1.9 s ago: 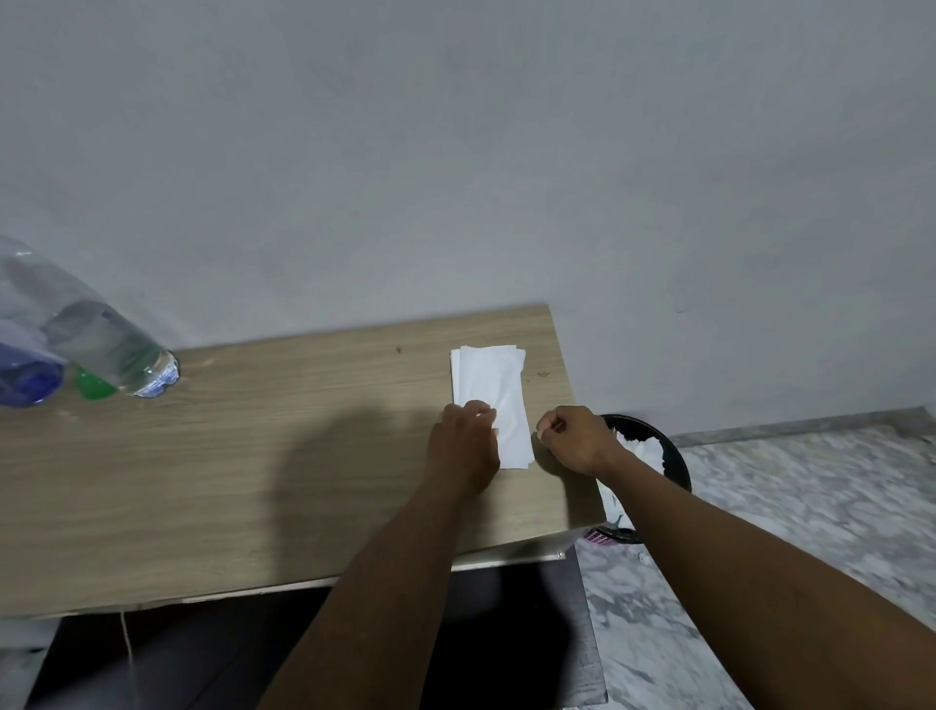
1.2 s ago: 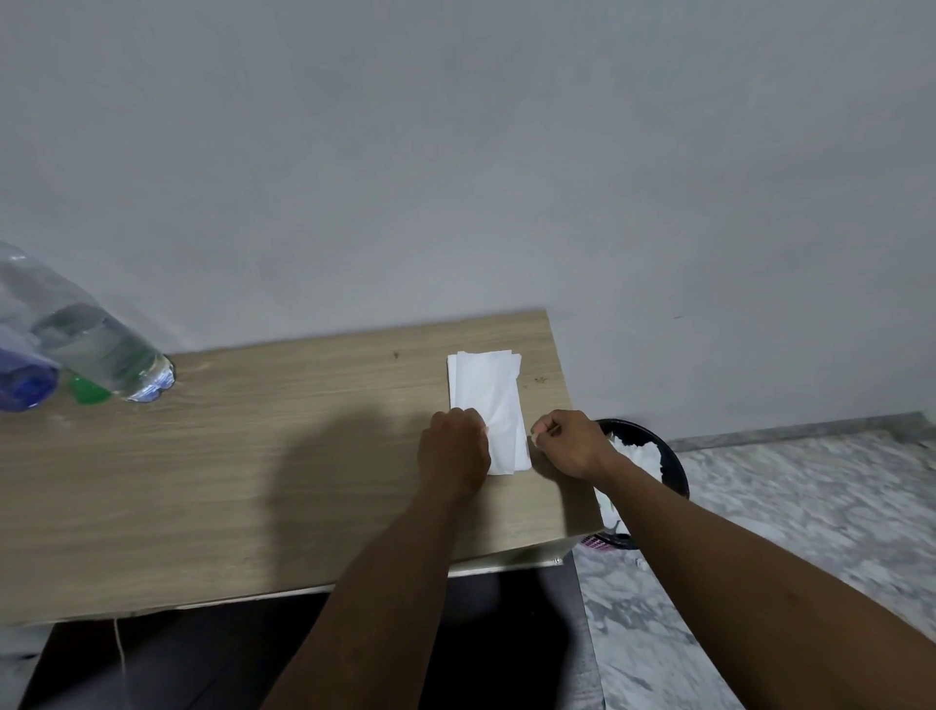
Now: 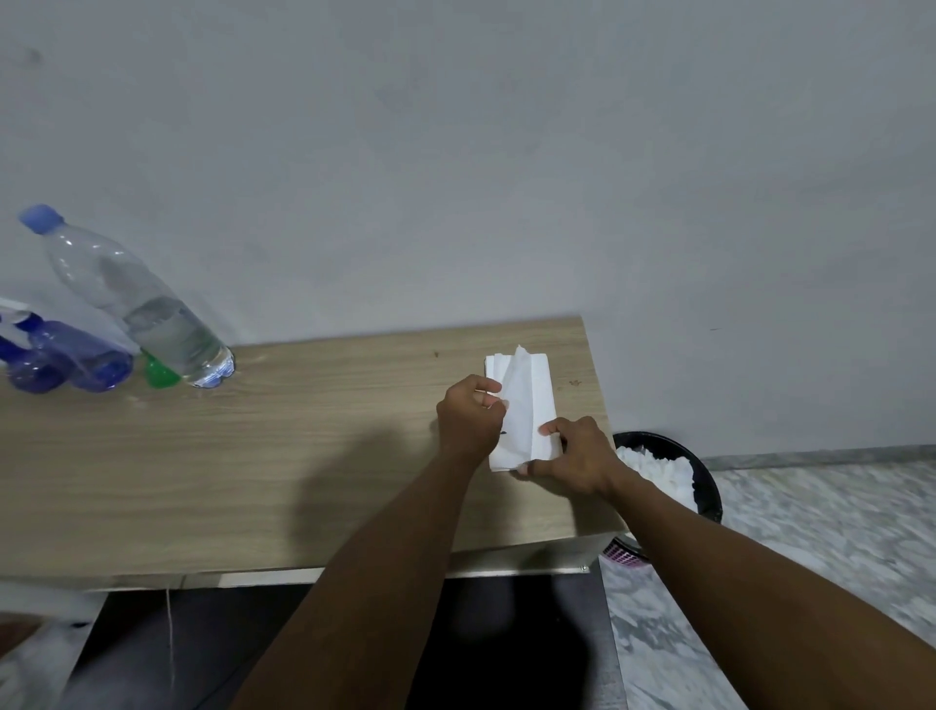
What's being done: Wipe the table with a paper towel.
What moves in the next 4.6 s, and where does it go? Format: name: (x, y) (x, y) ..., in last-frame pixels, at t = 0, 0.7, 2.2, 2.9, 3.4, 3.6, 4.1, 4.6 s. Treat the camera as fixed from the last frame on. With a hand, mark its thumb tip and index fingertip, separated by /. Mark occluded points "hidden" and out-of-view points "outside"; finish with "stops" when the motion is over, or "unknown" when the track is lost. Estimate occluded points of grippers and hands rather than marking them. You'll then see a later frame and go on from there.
white paper towel sheet: (515, 407) (505, 400) (483, 393) (481, 378) (463, 370) (460, 362) (421, 417) (251, 473)
left hand: (498, 406)/(498, 393) (482, 387)/(484, 380) (469, 357)/(469, 348) (467, 330)/(467, 320) (428, 330)/(431, 316) (419, 333)/(424, 319) (378, 387)/(395, 358) (187, 418)/(225, 386)
right hand: (513, 471)/(539, 434) (551, 459)/(549, 467) (526, 459)/(535, 445) (517, 469)/(512, 451) (519, 426)/(513, 438) (517, 433)/(512, 442) (498, 383)/(486, 393) (272, 460)/(276, 473)

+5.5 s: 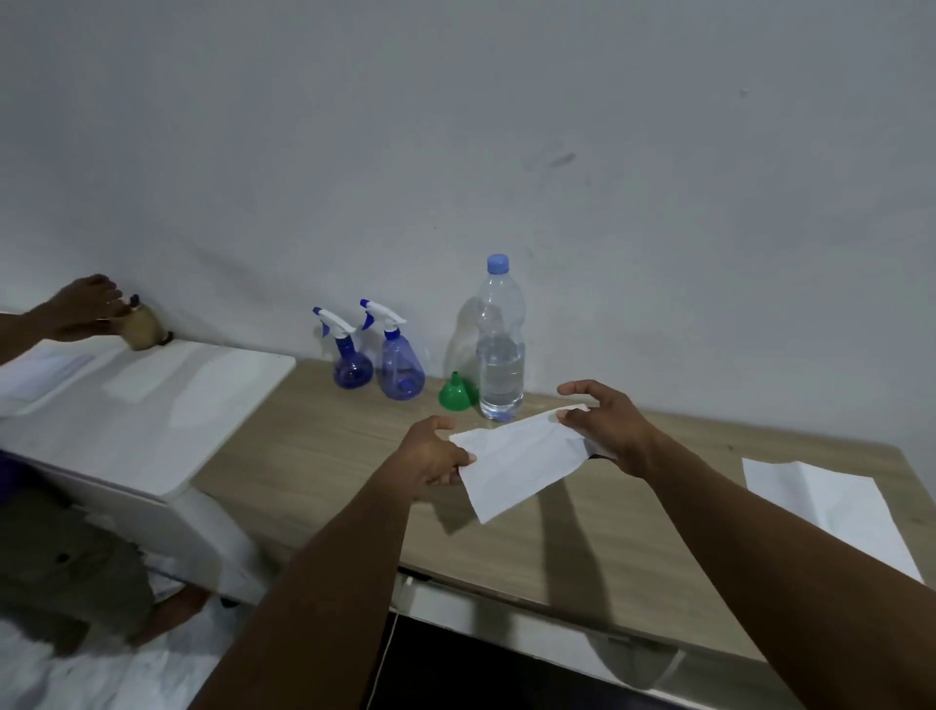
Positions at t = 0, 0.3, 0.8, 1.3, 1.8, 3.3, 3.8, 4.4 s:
white paper towel sheet: (521, 461) (463, 448) (367, 413) (346, 450) (333, 380) (350, 402) (371, 410) (397, 423)
left hand: (473, 462)/(458, 428) (405, 424)/(411, 412) (330, 403)/(329, 394) (304, 426)/(309, 429) (292, 374)/(303, 372) (291, 426)/(295, 405) stops
right hand: (559, 415)/(558, 397) (500, 410)/(491, 406) (402, 398)/(404, 397) (383, 440)/(378, 437) (376, 386)/(371, 384) (317, 412)/(335, 395) (342, 419)/(356, 399) (369, 428)/(379, 409)

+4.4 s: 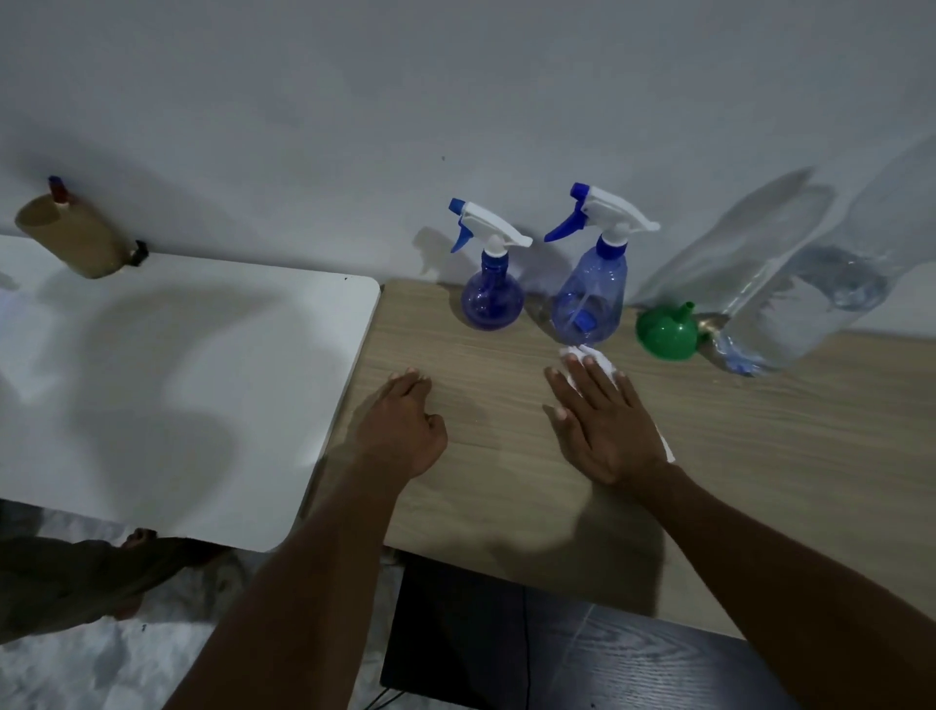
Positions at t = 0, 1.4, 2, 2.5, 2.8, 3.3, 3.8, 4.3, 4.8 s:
white paper towel sheet: (611, 395) (430, 441) (637, 529) (881, 567) outside (646, 506) (417, 432) (637, 567) outside
left hand: (432, 413)/(423, 376) (365, 508)/(359, 471) (524, 585)/(501, 529) (644, 642)/(621, 576) (591, 624)/(578, 560) (368, 565)/(376, 516) (335, 575)/(345, 522) (391, 612)/(398, 568) outside/(911, 675)
right hand: (567, 406)/(562, 367) (407, 496)/(403, 438) (633, 587)/(608, 517) (817, 586)/(854, 539) (823, 581)/(906, 598) (542, 476)/(623, 488) (364, 490)/(394, 427) (498, 605)/(501, 592) outside

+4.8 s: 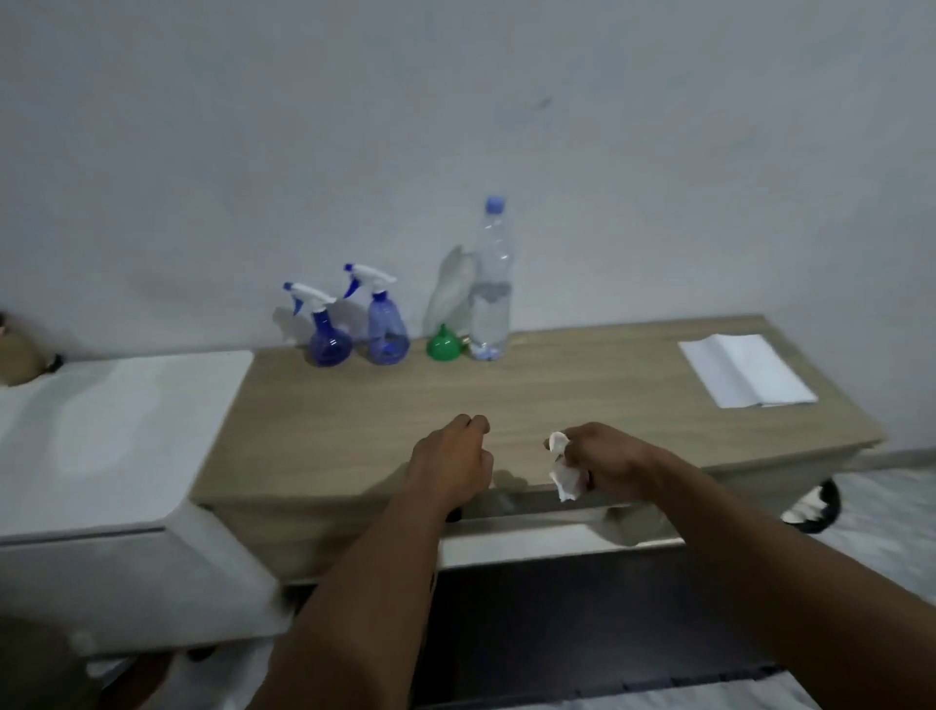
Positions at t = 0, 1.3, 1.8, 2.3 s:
white paper towel sheet: (563, 466) outside outside (919, 377)
left hand: (480, 447)/(485, 424) (897, 310)/(894, 307) (897, 326)/(888, 325) (916, 353)/(908, 356)
right hand: (569, 465)/(562, 458) outside outside (926, 368)/(921, 367)

